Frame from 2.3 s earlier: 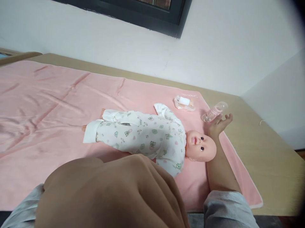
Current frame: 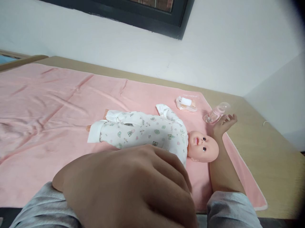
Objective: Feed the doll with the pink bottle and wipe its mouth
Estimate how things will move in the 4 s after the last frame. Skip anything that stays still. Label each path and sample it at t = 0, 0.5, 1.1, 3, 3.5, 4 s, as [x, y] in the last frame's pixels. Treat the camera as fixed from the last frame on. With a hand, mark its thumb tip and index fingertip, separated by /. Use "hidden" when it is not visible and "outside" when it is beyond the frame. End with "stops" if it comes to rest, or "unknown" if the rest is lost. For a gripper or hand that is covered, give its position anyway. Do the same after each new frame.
pink baby bottle: [214, 115] [215, 113] [229, 92] [133, 93] [132, 100] [132, 100]
clear bottle cap: [223, 108] [223, 108] [259, 83] [207, 119] stops
right hand: [226, 116]/[233, 114] [213, 113]/[230, 109] [233, 95]/[266, 79] [203, 118]/[210, 117] [204, 118]/[213, 116] [209, 116]/[213, 116]

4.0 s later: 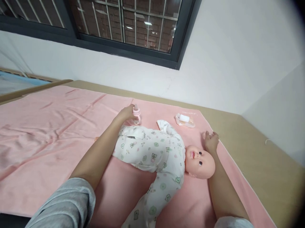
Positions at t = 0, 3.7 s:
clear bottle cap: [207, 136] [214, 137]
left hand: [137, 119]/[135, 108] [181, 99]/[181, 98]
right hand: [207, 132]/[212, 132] [164, 152]/[163, 145]

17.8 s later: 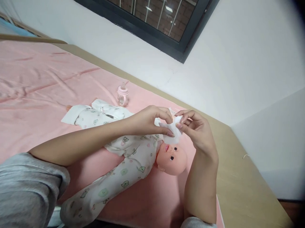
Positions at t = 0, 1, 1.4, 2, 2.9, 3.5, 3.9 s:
white wipe: [172, 129] [163, 145] [162, 148] [162, 145] [165, 142] [166, 142] [166, 146]
left hand: [173, 136]/[174, 133] [164, 146]/[163, 146] [162, 146]/[160, 150] [161, 144]/[161, 148] [165, 140]/[166, 146] [156, 134]/[170, 145] [160, 139]/[169, 150]
right hand: [178, 124]/[183, 124] [174, 127]/[174, 126] [174, 124]/[173, 125] [174, 125]/[173, 125] stops

